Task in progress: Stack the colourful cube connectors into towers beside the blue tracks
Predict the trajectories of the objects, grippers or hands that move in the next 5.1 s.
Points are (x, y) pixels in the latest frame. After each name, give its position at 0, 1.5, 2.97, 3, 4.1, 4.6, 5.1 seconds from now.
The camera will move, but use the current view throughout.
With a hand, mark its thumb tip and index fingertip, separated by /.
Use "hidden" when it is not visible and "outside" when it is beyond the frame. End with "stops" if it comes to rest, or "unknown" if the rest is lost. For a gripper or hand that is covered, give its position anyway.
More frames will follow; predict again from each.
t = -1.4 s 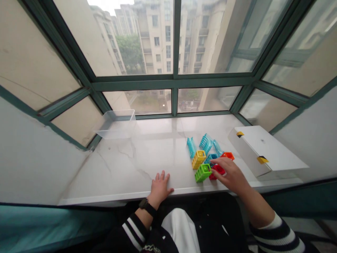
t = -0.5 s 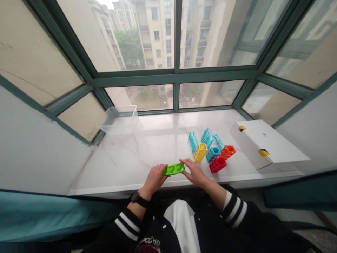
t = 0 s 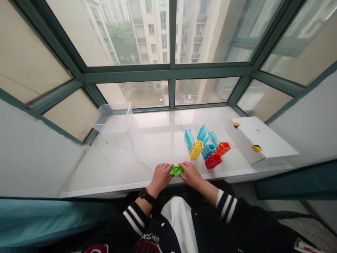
green cube connector: (170, 171) (163, 149) stops
green cube connector: (174, 170) (178, 168) (144, 164) stops
green cube connector: (179, 170) (181, 168) (156, 171) stops
green cube connector: (182, 170) hidden (176, 163) stops
red cube connector: (209, 164) (209, 164) (209, 164) (209, 164) (176, 170) (163, 157) (165, 160)
red cube connector: (213, 162) (213, 162) (213, 162) (213, 162) (171, 171) hidden hidden
red cube connector: (217, 159) (217, 159) (217, 159) (217, 159) (183, 169) (185, 171) (187, 173)
left hand: (173, 175)/(174, 167) (159, 158)/(158, 147) (156, 174)/(158, 164) (157, 173)/(158, 164) (173, 174)/(175, 166) (161, 160)/(161, 155) (161, 155)/(157, 154)
right hand: (181, 174)/(177, 165) (181, 172)/(180, 164) (183, 162)/(179, 156) (189, 160)/(186, 155) (185, 174)/(179, 165) (187, 175)/(183, 167) (188, 177)/(185, 169)

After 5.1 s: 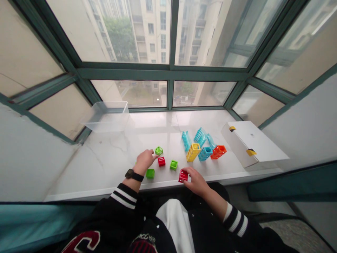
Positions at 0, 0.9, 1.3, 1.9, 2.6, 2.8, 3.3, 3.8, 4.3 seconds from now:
red cube connector: (183, 176) (171, 172) (126, 159) (131, 160) stops
blue cube connector: (208, 150) (208, 150) (208, 150) (208, 150) (209, 160) (191, 167) (170, 155) (167, 153) (165, 153)
blue cube connector: (205, 154) (205, 154) (205, 154) (205, 154) (203, 163) (184, 169) (148, 153) (153, 157) (152, 158)
blue cube connector: (201, 157) (201, 157) (201, 157) (201, 157) (198, 165) (178, 171) hidden hidden hidden
left hand: (158, 156)/(153, 155) (171, 178)/(171, 166) (131, 159)/(126, 156) (130, 160)/(125, 157) (158, 166)/(157, 160) (180, 180)/(178, 164) (150, 156)/(147, 150) (151, 157)/(149, 153) (144, 173)/(144, 171)
right hand: (184, 180)/(181, 172) (172, 177)/(169, 163) (193, 163)/(191, 154) (209, 153)/(209, 146) (211, 163)/(204, 156) (194, 171)/(189, 162) (172, 158)/(170, 151) (170, 158)/(169, 150) (193, 149)/(193, 141)

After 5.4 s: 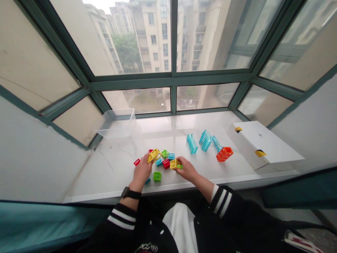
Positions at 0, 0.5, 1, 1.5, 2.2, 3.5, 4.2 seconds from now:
yellow cube connector: (174, 164) (162, 171) stops
yellow cube connector: (156, 153) (157, 157) (167, 154) (157, 148) (158, 152) stops
orange cube connector stack: (224, 154) (224, 154) (224, 154) (224, 154) (224, 154) (211, 160) (165, 153)
left hand: (152, 160)/(149, 154) (154, 165)/(152, 158) (151, 158)/(148, 157) (150, 160)/(150, 162) (184, 160)/(182, 158) (157, 164)/(155, 156) (153, 166)/(153, 163)
right hand: (175, 168)/(175, 162) (168, 173)/(164, 162) (169, 158)/(168, 151) (159, 151)/(158, 145) (187, 169)/(186, 163) (210, 160)/(212, 156) (167, 156)/(167, 149)

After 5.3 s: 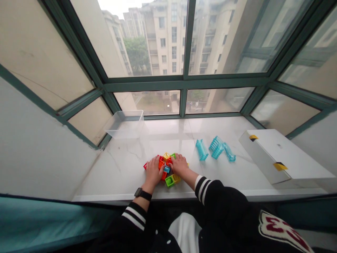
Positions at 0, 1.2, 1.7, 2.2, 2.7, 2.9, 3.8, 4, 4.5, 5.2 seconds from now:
green cube connector: (174, 156) (148, 159) (144, 158) stops
green cube connector: (170, 181) hidden (134, 184) (130, 184) stops
red cube connector: hidden (147, 170) (141, 164) (140, 169) stops
red cube connector: (146, 166) (124, 167) (121, 165) stops
blue cube connector: (166, 169) (138, 173) (135, 171) (132, 171) stops
yellow cube connector: (176, 178) (146, 182) (141, 181) (138, 181) stops
yellow cube connector: (166, 156) (140, 158) (137, 156) stops
orange cube connector stack: (162, 164) (142, 165) (126, 167) stops
straight blue tracks: (201, 150) (201, 150) (201, 150) (200, 148) (194, 155) (182, 167) (185, 170) (185, 170) (180, 170) (180, 170)
left hand: (163, 166)/(160, 157) (143, 172)/(139, 162) (154, 172)/(156, 169) (167, 180)/(168, 172) (180, 174)/(179, 168) (182, 172)/(179, 167) (177, 173)/(172, 164) (170, 171)/(167, 163) (174, 164)/(173, 160) (211, 144)/(207, 143)
right hand: (170, 163)/(171, 159) (163, 165)/(160, 158) (204, 179)/(201, 179) (200, 155)/(202, 144) (196, 165)/(194, 152) (185, 176)/(182, 163) (193, 171)/(191, 161) (192, 173)/(192, 165) (222, 144)/(224, 140) (210, 146)/(209, 146)

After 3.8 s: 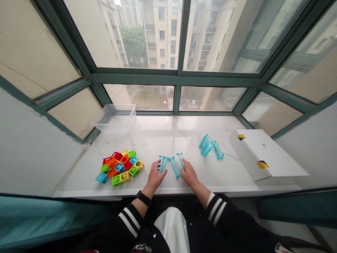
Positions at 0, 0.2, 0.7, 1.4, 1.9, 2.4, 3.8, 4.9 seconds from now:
bunch of curved blue tracks: (206, 145) (206, 145) (206, 145) (202, 146) (167, 160) (170, 162) (162, 159) (171, 156)
left hand: (165, 169)/(161, 161) (159, 168)/(156, 159) (164, 161)/(162, 157) (201, 142)/(198, 141) (164, 158)/(163, 156) (166, 169)/(163, 161) (155, 162)/(154, 162) (167, 162)/(163, 161)
right hand: (182, 168)/(181, 158) (181, 170)/(181, 162) (211, 143)/(214, 138) (200, 144)/(199, 144) unknown

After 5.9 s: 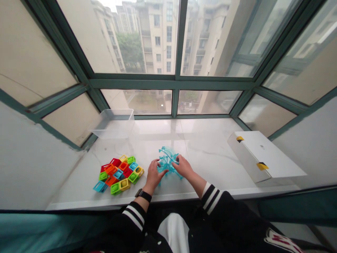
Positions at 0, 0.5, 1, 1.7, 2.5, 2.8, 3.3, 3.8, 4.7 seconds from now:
straight blue tracks: (175, 173) (175, 173) (172, 169) (170, 171) (167, 171) (169, 172) (165, 171) stops
wavy blue track: (170, 155) (168, 164) hidden hidden hidden hidden hidden hidden hidden
left hand: (167, 169)/(161, 167) (166, 167)/(160, 162) (167, 176)/(158, 164) (166, 179)/(156, 166) (155, 173)/(154, 166) (152, 164)/(151, 158) (164, 154)/(163, 151) (159, 154)/(160, 155) (152, 180)/(148, 171)
right hand: (173, 163)/(176, 161) (172, 168)/(173, 161) (170, 151)/(170, 151) (164, 146)/(165, 151) (179, 164)/(177, 161) (182, 164)/(180, 159) (177, 166)/(177, 160) (177, 169)/(175, 166) (177, 170)/(176, 162)

